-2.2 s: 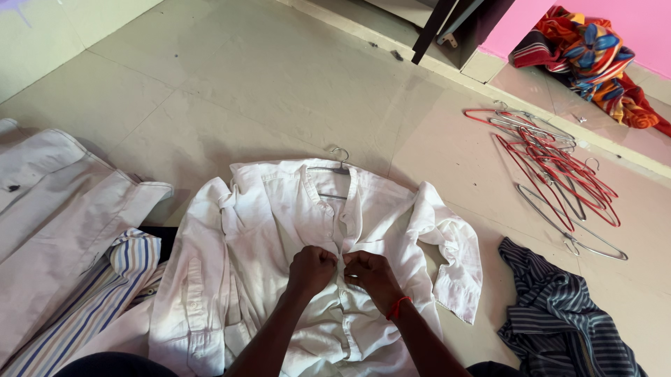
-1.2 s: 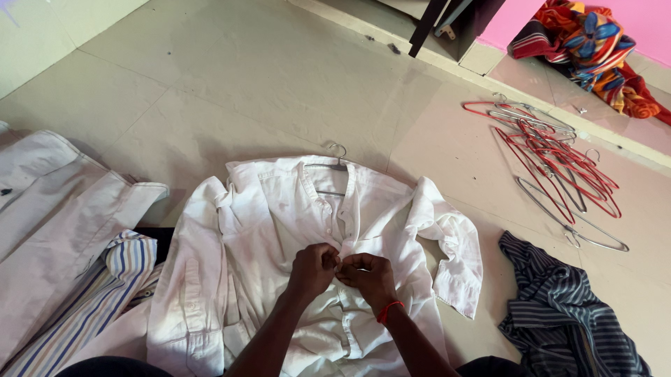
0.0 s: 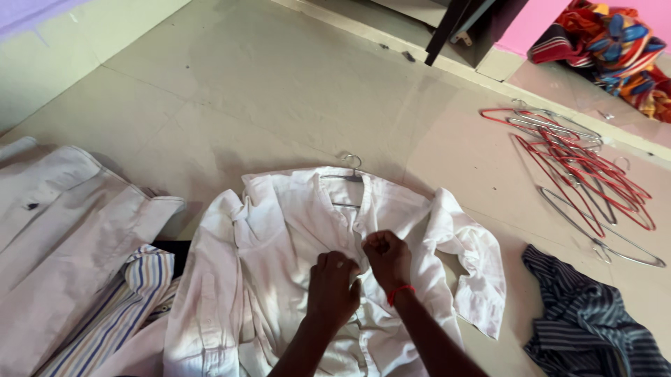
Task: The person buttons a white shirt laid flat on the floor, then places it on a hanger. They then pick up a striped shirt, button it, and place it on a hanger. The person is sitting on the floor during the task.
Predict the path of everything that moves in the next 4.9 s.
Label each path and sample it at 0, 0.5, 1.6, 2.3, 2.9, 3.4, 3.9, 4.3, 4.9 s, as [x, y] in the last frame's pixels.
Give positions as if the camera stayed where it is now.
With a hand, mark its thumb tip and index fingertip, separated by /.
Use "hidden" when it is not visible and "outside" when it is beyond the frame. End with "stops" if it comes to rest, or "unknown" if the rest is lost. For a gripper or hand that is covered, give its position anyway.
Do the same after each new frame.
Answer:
left hand: [356, 283]/[356, 272] [343, 276]/[337, 247] [341, 249]/[341, 248] [346, 247]/[345, 250] [346, 247]/[346, 252] [344, 249]/[344, 250] [346, 247]/[346, 252] [341, 248]/[344, 252] [347, 254]/[346, 253]
right hand: [365, 243]/[369, 241] [368, 243]/[373, 244] [364, 243]/[369, 246] [356, 245]/[355, 248] [360, 249]/[353, 248] [363, 252]/[351, 245] [351, 255]/[352, 250] [349, 256]/[348, 253] [358, 250]/[354, 242]

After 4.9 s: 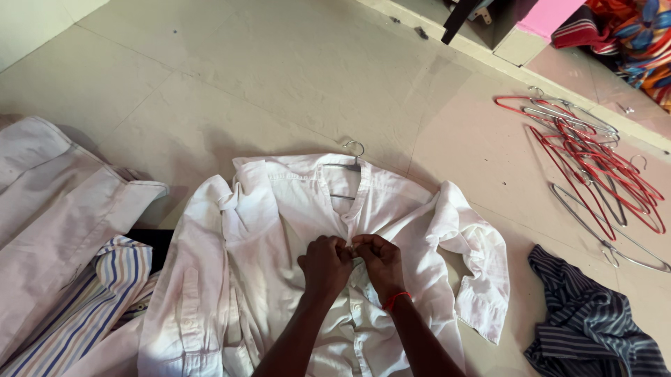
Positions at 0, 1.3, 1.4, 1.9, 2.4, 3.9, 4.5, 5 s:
left hand: [345, 250]/[344, 250] [345, 263]/[345, 258] [349, 253]/[346, 255] [345, 216]/[342, 209] [336, 227]/[336, 226] [339, 228]/[342, 231] stops
right hand: [358, 248]/[353, 239] [357, 232]/[358, 231] [358, 234]/[357, 226] [356, 225]/[351, 229] [355, 225]/[351, 228] [348, 235]/[348, 230] [344, 234]/[350, 232] [352, 233]/[353, 229]

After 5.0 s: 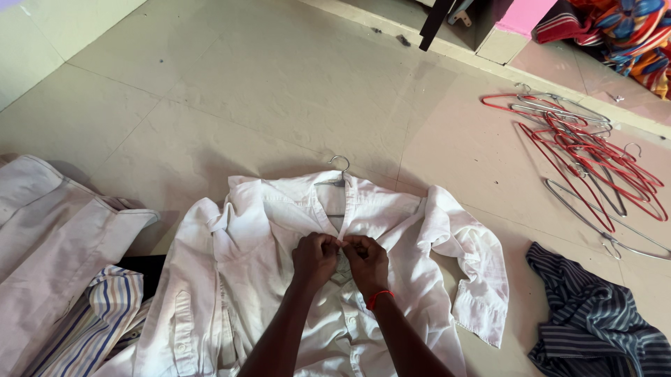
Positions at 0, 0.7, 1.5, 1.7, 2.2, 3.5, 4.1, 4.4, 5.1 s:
white button-up shirt: [331, 288] [338, 282] [330, 256] [331, 251] [331, 252] [473, 323] hidden hidden hidden
gray metal hanger: [341, 182] [341, 182] [333, 190] [332, 189] [343, 172] [658, 0] hidden hidden hidden
left hand: [335, 243]/[336, 246] [341, 258]/[334, 232] [345, 266]/[339, 242] [346, 266]/[341, 242] [340, 262]/[339, 233] [460, 28]/outside unknown
right hand: [345, 246]/[345, 241] [349, 217]/[348, 217] [333, 169]/[339, 164] [331, 179]/[337, 173] [355, 158]/[354, 157] outside unknown

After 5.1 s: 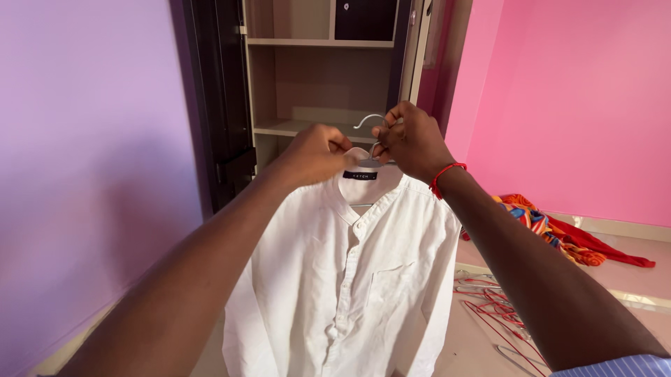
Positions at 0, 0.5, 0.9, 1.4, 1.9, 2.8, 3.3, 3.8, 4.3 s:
white button-up shirt: [344, 283] [343, 269] [340, 268] [346, 265] [348, 273] [351, 272] [354, 276] [363, 278] [355, 269]
gray metal hanger: [368, 162] [356, 145] [357, 146] [364, 140] [369, 148] [373, 159] [377, 159] [379, 159] [382, 145]
left hand: [354, 160]/[349, 151] [338, 149]/[341, 139] [341, 149]/[339, 139] [348, 145]/[344, 132] [358, 155]/[348, 138] [235, 199]/[256, 177] [274, 205]/[280, 172] [365, 165]/[366, 159] [365, 150]/[370, 122]
right hand: [380, 128]/[387, 128] [395, 154]/[398, 145] [390, 156]/[401, 161] [386, 148]/[390, 138] [373, 119]/[375, 124] [379, 133]/[382, 141] [384, 133]/[386, 141] [384, 132]/[384, 139] [396, 122]/[393, 120]

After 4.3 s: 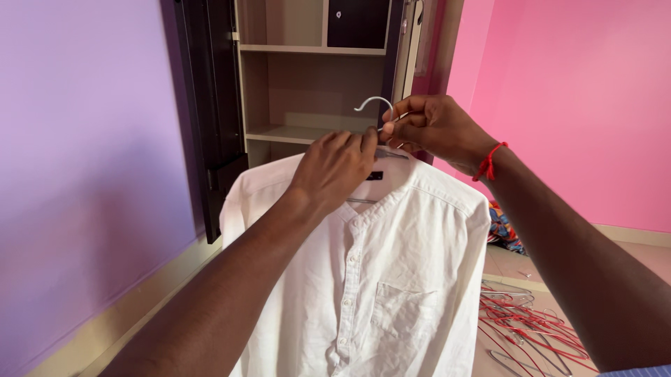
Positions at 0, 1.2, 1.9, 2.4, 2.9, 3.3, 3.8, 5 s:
white button-up shirt: [351, 278] [334, 278] [343, 283] [344, 282] [360, 276] [357, 283] [360, 283] [354, 286]
gray metal hanger: [376, 152] [357, 154] [358, 159] [357, 160] [367, 157] [367, 170] [375, 166] [369, 169]
left hand: [359, 157]/[363, 129] [330, 157]/[339, 140] [352, 161]/[341, 148] [352, 166]/[338, 155] [318, 160]/[317, 163] [320, 175]/[312, 175] [308, 187]/[302, 183] [294, 188]/[279, 182]
right hand: [389, 129]/[386, 127] [427, 174]/[422, 173] [438, 180]/[434, 179] [400, 171]/[400, 164] [412, 161]/[418, 159] [413, 185]/[413, 173] [425, 176]/[429, 176] [438, 185]/[438, 181]

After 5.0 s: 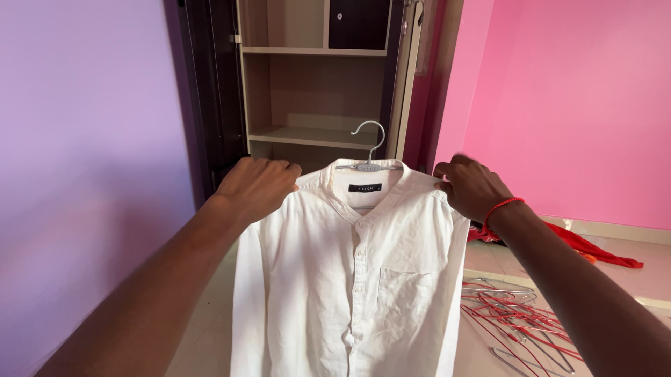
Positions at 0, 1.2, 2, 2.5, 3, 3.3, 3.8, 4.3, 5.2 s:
white button-up shirt: [354, 283] [355, 280] [348, 279] [310, 265] [222, 265] [165, 276] [92, 304] outside outside
gray metal hanger: [368, 168] [377, 168] [362, 167] [305, 159] [201, 160] [133, 166] [21, 177] outside outside
left hand: [293, 187]/[279, 181] [315, 208]/[278, 205] [293, 247]/[272, 229] [264, 244]/[262, 234] [193, 250]/[194, 240] [148, 255]/[145, 246] [83, 272]/[73, 266] outside outside
right hand: [436, 183]/[436, 178] [442, 183]/[444, 182] [421, 160]/[424, 156] [368, 160]/[366, 139] [222, 154]/[231, 156] [134, 179]/[172, 160] [40, 197]/[70, 157] outside outside

